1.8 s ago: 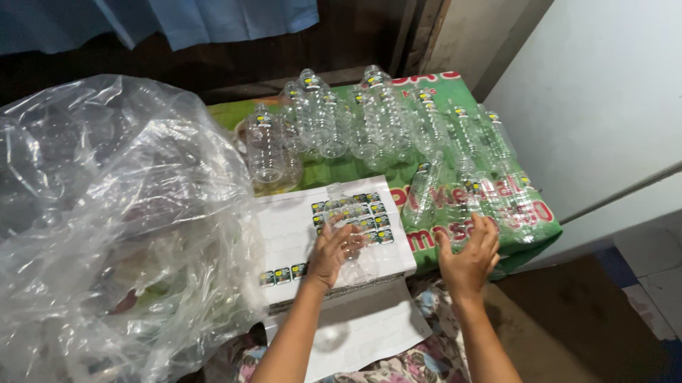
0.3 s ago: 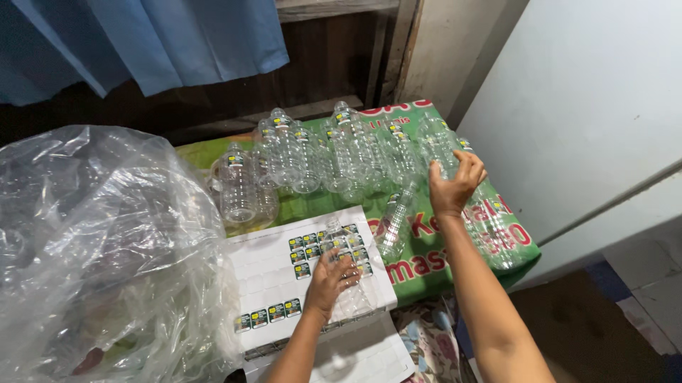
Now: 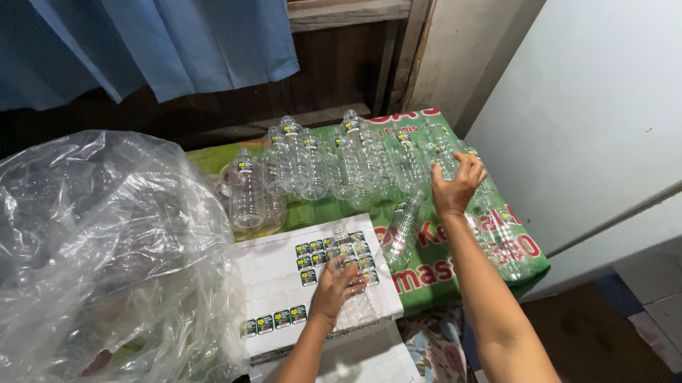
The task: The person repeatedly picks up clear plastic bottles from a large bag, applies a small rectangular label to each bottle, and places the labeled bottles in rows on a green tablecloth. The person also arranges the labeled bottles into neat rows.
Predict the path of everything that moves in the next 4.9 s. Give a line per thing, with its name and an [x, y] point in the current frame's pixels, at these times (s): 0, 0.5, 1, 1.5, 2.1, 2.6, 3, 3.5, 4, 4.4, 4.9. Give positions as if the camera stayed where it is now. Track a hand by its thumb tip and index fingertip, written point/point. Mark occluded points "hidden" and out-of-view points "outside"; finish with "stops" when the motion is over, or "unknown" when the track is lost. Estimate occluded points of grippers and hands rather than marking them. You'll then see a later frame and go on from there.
clear plastic bottle: [353, 274] [351, 275] [349, 270] [350, 272] [387, 260] [400, 256] stops
clear plastic bottle: [403, 231] [403, 231] [403, 231] [411, 228] [454, 240] [496, 163] [488, 163] [482, 161] [478, 160] stops
clear plastic bottle: hidden hidden [463, 238] [463, 238] [463, 238] [463, 238] [480, 232] [498, 236] [498, 236] [489, 229] [480, 230]
left hand: [353, 264]/[348, 256] [354, 264]/[348, 256] [352, 262]/[347, 255] [356, 263]/[350, 257] [397, 245]/[381, 235] [427, 246]/[392, 225] [485, 215]/[472, 190] [506, 204]/[491, 178] [501, 216]/[485, 189] [501, 234]/[486, 199] [504, 273]/[486, 220]
right hand: [436, 167]/[454, 157] [433, 175]/[452, 165] [391, 240]/[432, 225] [394, 246]/[429, 235] [466, 281]/[477, 259] [504, 184]/[519, 173] [494, 176]/[508, 166] [487, 174]/[503, 166] [484, 177]/[501, 169] [505, 179]/[510, 169] [511, 246]/[529, 223]

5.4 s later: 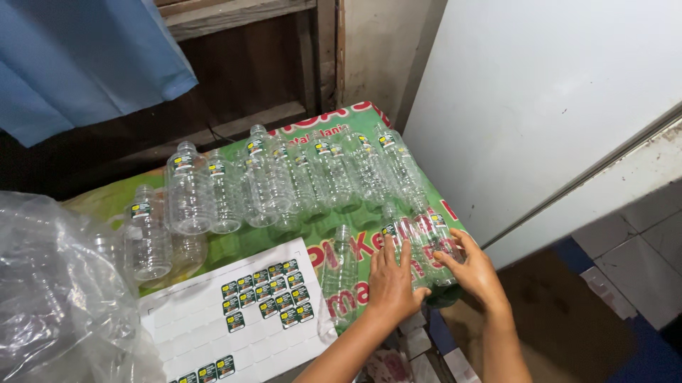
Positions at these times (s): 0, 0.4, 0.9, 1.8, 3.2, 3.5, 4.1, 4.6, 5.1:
clear plastic bottle: [340, 279] [340, 279] [340, 279] [340, 279] [340, 279] [335, 277] [208, 341] [206, 347] [205, 346]
left hand: [428, 292]/[404, 240] [425, 289]/[403, 239] [423, 283]/[402, 236] [426, 277]/[400, 227] [313, 274]/[305, 256] [270, 315]/[262, 297] [177, 350]/[192, 329] [167, 354]/[180, 337] [174, 355]/[183, 333]
right hand: [436, 255]/[451, 231] [434, 250]/[450, 227] [431, 245]/[448, 222] [423, 145]/[411, 151] [361, 257]/[371, 234] [306, 303]/[350, 265] outside/[235, 371] [281, 328]/[282, 319] [289, 317]/[284, 312]

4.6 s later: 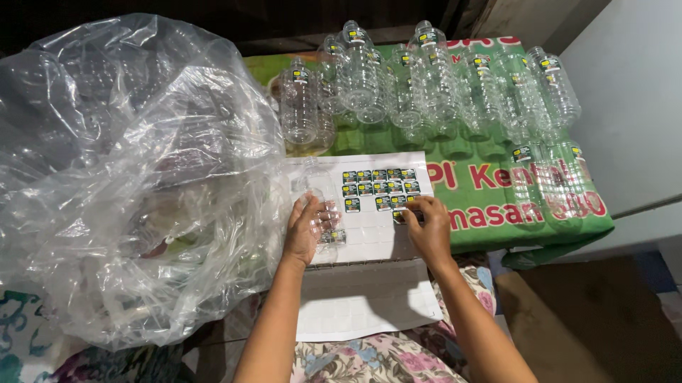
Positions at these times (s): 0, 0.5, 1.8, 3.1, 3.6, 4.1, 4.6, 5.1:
clear plastic bottle: [319, 216] [317, 215] [320, 218] [356, 233] [364, 233] [378, 244] [374, 247] [376, 250]
small black and yellow label: [400, 216] [400, 218] [404, 213] [387, 217] [427, 201] [425, 183] [393, 237] [388, 240]
left hand: [314, 200]/[316, 194] [318, 202]/[316, 193] [326, 205]/[316, 192] [326, 227]/[372, 211] [360, 230]/[365, 208] [378, 244]/[365, 211] [371, 243]/[363, 209] [372, 241]/[364, 208]
right hand: [406, 213]/[408, 206] [409, 209]/[405, 203] [413, 212]/[415, 213] [397, 220]/[394, 218] [431, 212]/[434, 202] [397, 224]/[424, 192] [407, 237]/[404, 238] [400, 239]/[398, 233]

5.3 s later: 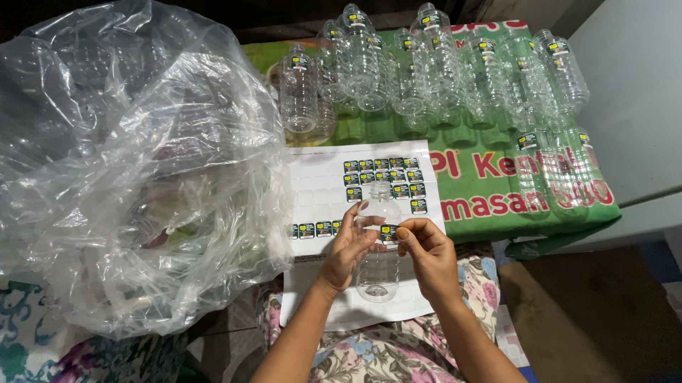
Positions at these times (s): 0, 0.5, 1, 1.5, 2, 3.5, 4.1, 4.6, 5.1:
clear plastic bottle: [377, 243] [375, 246] [376, 246] [376, 247] [375, 248] [374, 241] [375, 247] [368, 239] [454, 192]
small black and yellow label: [389, 234] [386, 236] [386, 237] [386, 238] [385, 237] [386, 233] [384, 235] [365, 219] [450, 170]
left hand: [373, 234]/[367, 202] [370, 230]/[366, 199] [372, 231]/[368, 200] [372, 232]/[368, 201] [372, 232]/[368, 201] [371, 231]/[361, 195] [371, 233]/[366, 198] [351, 218]/[354, 194] [382, 213]/[371, 192]
right hand: [401, 233]/[400, 228] [398, 234]/[396, 232] [397, 234]/[396, 232] [397, 234]/[395, 231] [397, 234]/[395, 232] [376, 247]/[405, 206] [400, 230]/[404, 214] [388, 250]/[392, 218] [447, 224]/[481, 195]

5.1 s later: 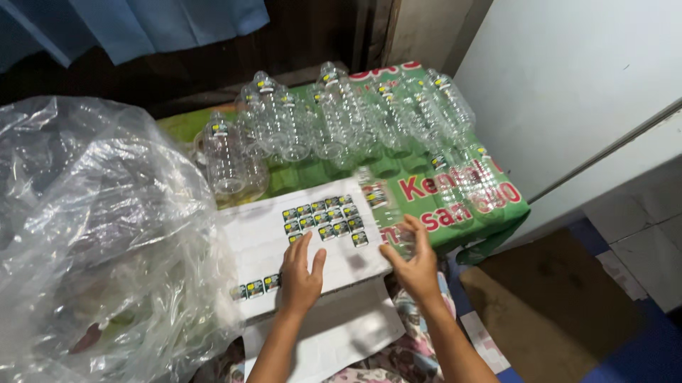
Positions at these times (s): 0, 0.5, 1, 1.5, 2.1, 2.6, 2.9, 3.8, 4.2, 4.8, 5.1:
clear plastic bottle: [386, 216] [417, 194] [417, 189] stops
clear plastic bottle: hidden hidden hidden hidden hidden hidden hidden [191, 270] [251, 266] [274, 256] [275, 255]
small black and yellow label: [375, 198] [408, 177] [408, 174] [414, 166] stops
large clear plastic bag: [112, 243] [112, 243] [112, 243] [112, 243] [112, 243] [112, 253] [117, 253] [81, 270] [70, 264] stops
left hand: [322, 251]/[309, 233] [323, 253]/[313, 238] [322, 254]/[313, 241] [323, 254]/[314, 241] [190, 279]/[184, 274] [100, 258]/[76, 247] [91, 250]/[72, 239] [140, 256]/[120, 245] [251, 270]/[228, 242] [269, 244]/[273, 234] [273, 245]/[279, 241]
right hand: [381, 248]/[405, 215] [407, 216]/[434, 195] [405, 214]/[432, 192] [404, 214]/[434, 192] [234, 277]/[226, 269] [145, 264]/[126, 236] [130, 234]/[135, 210] [219, 278]/[217, 249] [270, 325]/[276, 278] [318, 306]/[314, 309] [342, 243]/[336, 235]

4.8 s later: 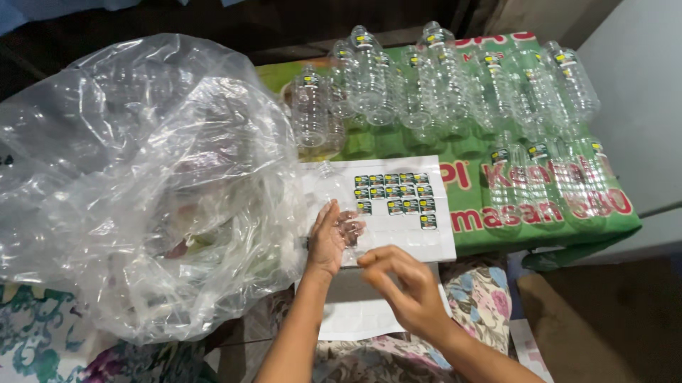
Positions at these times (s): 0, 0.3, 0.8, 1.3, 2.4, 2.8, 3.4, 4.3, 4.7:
clear plastic bottle: [336, 221] [336, 220] [341, 227] [347, 230] [349, 232] [349, 233] [356, 239] [363, 232] [373, 243]
small black and yellow label: [410, 205] [410, 205] [410, 205] [410, 205] [415, 212] [416, 207] [387, 177] [390, 179] [407, 175]
left hand: [333, 208]/[337, 199] [336, 210]/[342, 207] [344, 212]/[346, 207] [352, 215]/[346, 207] [355, 215]/[346, 205] [358, 217]/[348, 205] [356, 221]/[349, 205] [357, 221]/[346, 198] [362, 232]/[369, 212]
right hand: [374, 279]/[369, 281] [405, 223]/[401, 214] [430, 214]/[431, 205] [415, 213]/[419, 202] [426, 208]/[426, 209] [426, 206]/[426, 203] [369, 221]/[396, 180] [358, 232]/[400, 184] [380, 216]/[412, 179]

